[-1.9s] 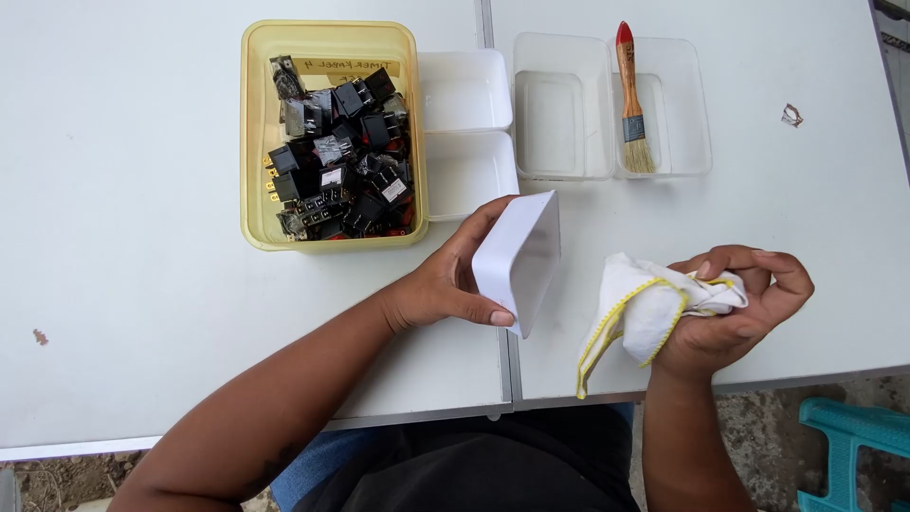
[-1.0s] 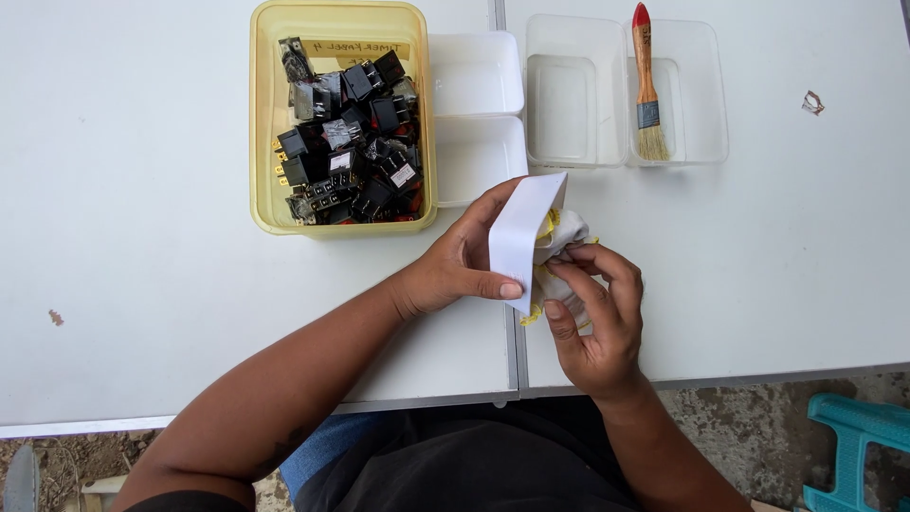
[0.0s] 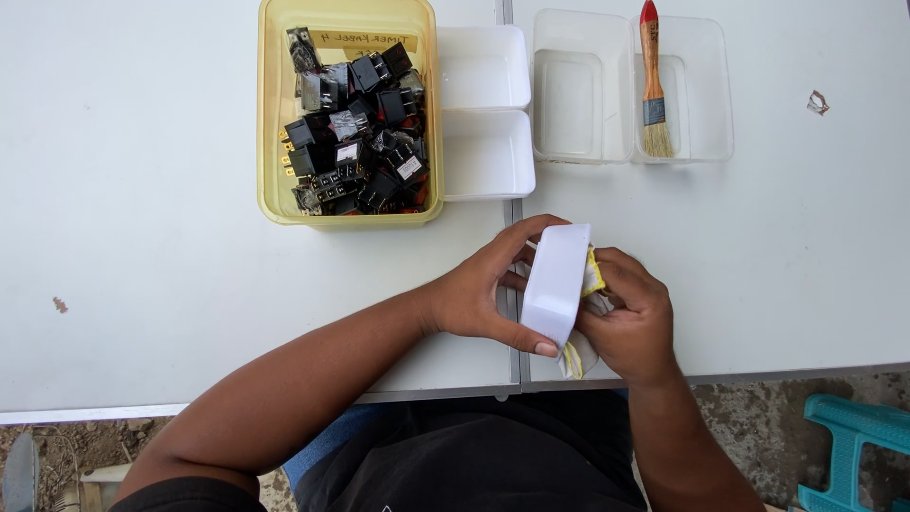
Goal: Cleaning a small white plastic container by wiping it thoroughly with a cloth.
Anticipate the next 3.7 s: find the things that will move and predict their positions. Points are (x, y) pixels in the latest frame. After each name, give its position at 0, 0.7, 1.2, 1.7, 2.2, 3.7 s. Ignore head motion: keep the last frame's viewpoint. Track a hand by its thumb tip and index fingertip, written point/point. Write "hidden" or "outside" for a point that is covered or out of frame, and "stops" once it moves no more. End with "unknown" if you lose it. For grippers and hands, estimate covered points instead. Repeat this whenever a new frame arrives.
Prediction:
small white plastic container: (556, 283) (561, 299) (558, 304) (548, 262) (544, 238) (540, 244)
white cloth with yellow trim: (591, 292) (598, 348) (592, 371) (808, 231) (600, 255) (602, 251)
left hand: (551, 354)/(563, 223) (545, 349)/(578, 240) (544, 368)/(572, 230) (546, 320)/(531, 206) (555, 301)/(563, 171) (551, 308)/(543, 190)
right hand: (554, 294)/(570, 276) (552, 317)/(564, 291) (552, 328)/(560, 318) (697, 250)/(731, 254) (629, 278)/(622, 267) (575, 329)/(617, 236)

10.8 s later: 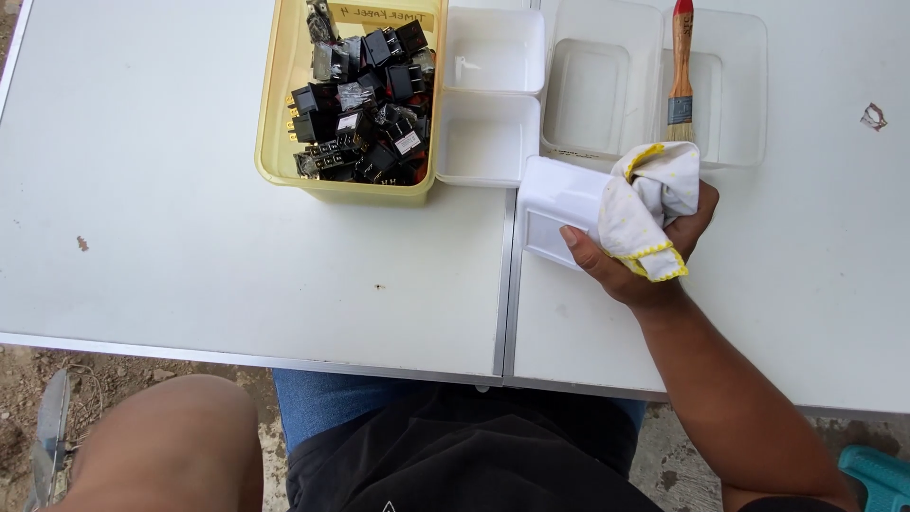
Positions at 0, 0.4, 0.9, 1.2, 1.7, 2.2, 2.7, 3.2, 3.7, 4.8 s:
small white plastic container: (563, 213) (575, 202) (577, 207) (555, 215) (538, 200) (541, 206) (544, 223) (535, 240) (538, 238) (543, 234)
white cloth with yellow trim: (648, 208) (682, 191) (684, 179) (682, 180) (613, 242) (638, 188) (638, 214) (624, 249) (623, 203) (628, 226)
right hand: (577, 232)/(673, 184) (591, 222)/(695, 175) (595, 214)/(662, 146) (634, 207)/(689, 162) (613, 264)/(612, 221) (623, 214)/(637, 184) (633, 244)/(635, 199) (622, 281)/(624, 241) (618, 241)/(622, 192) (624, 252)/(621, 199)

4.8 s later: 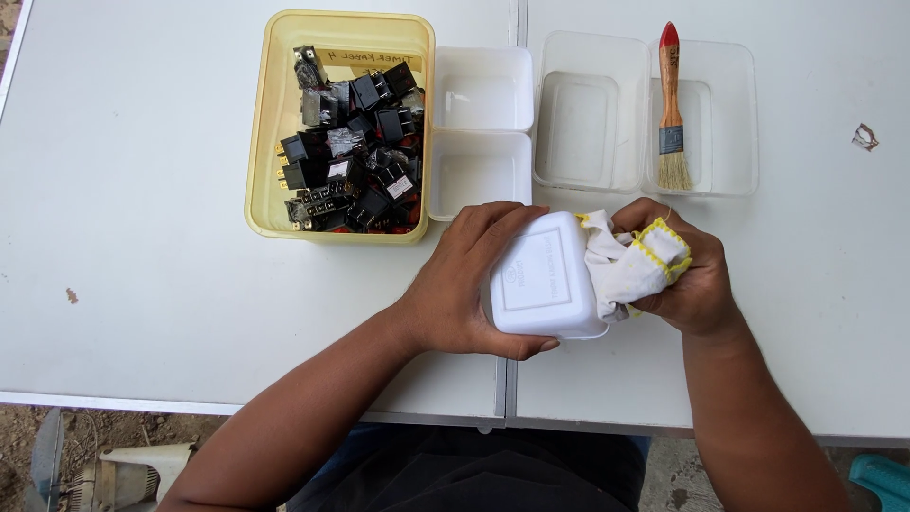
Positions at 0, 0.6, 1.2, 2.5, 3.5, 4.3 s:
small white plastic container: (546, 277) (548, 292) (549, 293) (544, 292) (540, 286) (552, 297)
white cloth with yellow trim: (631, 263) (637, 265) (630, 251) (639, 264) (644, 315) (651, 223)
left hand: (544, 351)/(541, 214) (544, 369)/(551, 227) (540, 369)/(552, 229) (537, 364)/(551, 225) (535, 362)/(544, 219) (547, 368)/(546, 228)
right hand: (629, 291)/(622, 235) (632, 294)/(630, 244) (617, 280)/(632, 244) (633, 296)/(650, 257) (640, 343)/(635, 287) (642, 225)/(645, 207)

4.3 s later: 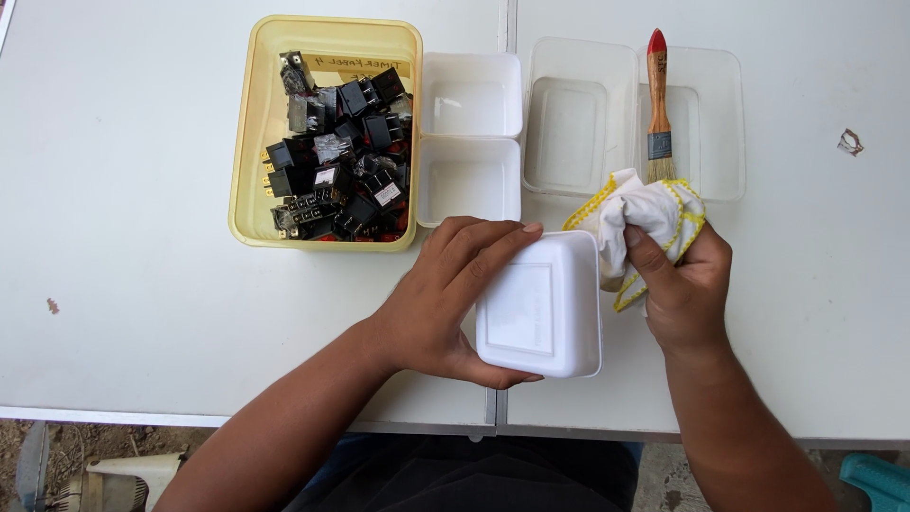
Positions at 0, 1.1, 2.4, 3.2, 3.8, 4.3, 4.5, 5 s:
small white plastic container: (540, 304) (546, 267) (517, 270) (510, 288) (508, 285) (532, 276) (543, 289) (557, 305)
white cloth with yellow trim: (640, 228) (635, 255) (607, 279) (586, 327) (589, 323) (632, 247) (608, 250) (629, 252)
left hand: (536, 376)/(533, 235) (545, 345)/(482, 201) (502, 328)/(510, 220) (479, 346)/(512, 245) (480, 342)/(508, 246) (504, 326)/(526, 236) (504, 320)/(542, 260) (547, 364)/(547, 242)
right hand: (631, 229)/(634, 211) (594, 333)/(595, 243) (603, 324)/(600, 287) (594, 374)/(577, 331) (593, 374)/(579, 332) (625, 271)/(633, 215) (582, 317)/(599, 215) (612, 348)/(644, 241)

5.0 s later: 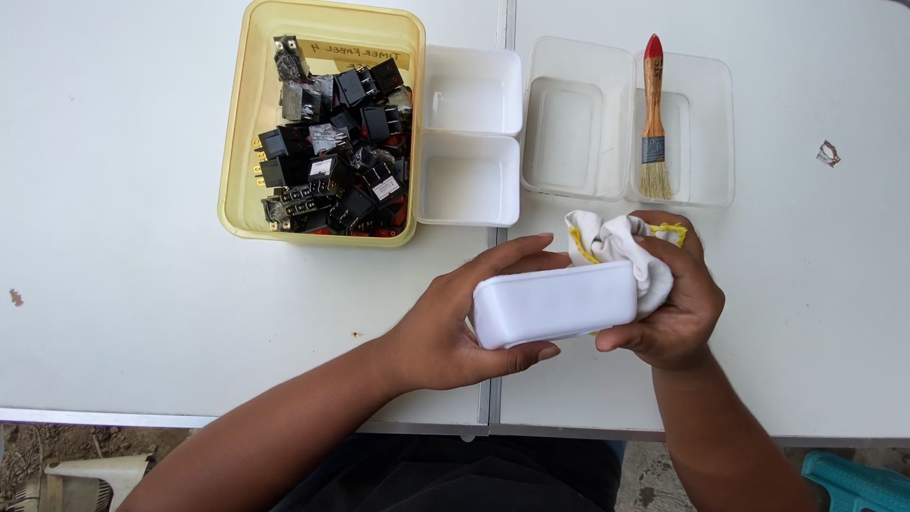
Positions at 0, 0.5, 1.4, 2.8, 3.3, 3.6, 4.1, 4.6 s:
small white plastic container: (555, 304) (532, 264) (526, 268) (517, 267) (519, 264) (524, 271) stops
white cloth with yellow trim: (626, 253) (660, 287) (606, 254) (587, 262) (587, 252) (597, 218) (586, 220) (610, 226)
clear plastic container: (577, 118) (577, 118) (577, 118) (577, 118) (630, 184) (648, 197) (606, 189) (579, 187)
left hand: (546, 363)/(548, 241) (518, 306)/(529, 242) (502, 303)/(539, 252) (517, 308)/(543, 249) (514, 305)/(539, 246) (515, 309)/(543, 247) (518, 310)/(545, 249) (522, 314)/(548, 257)
right hand: (607, 347)/(640, 242) (679, 305)/(727, 267) (591, 278)/(601, 233) (572, 296)/(582, 260) (579, 267)/(590, 230) (593, 223)/(604, 189) (593, 228)/(593, 195) (619, 233)/(628, 202)

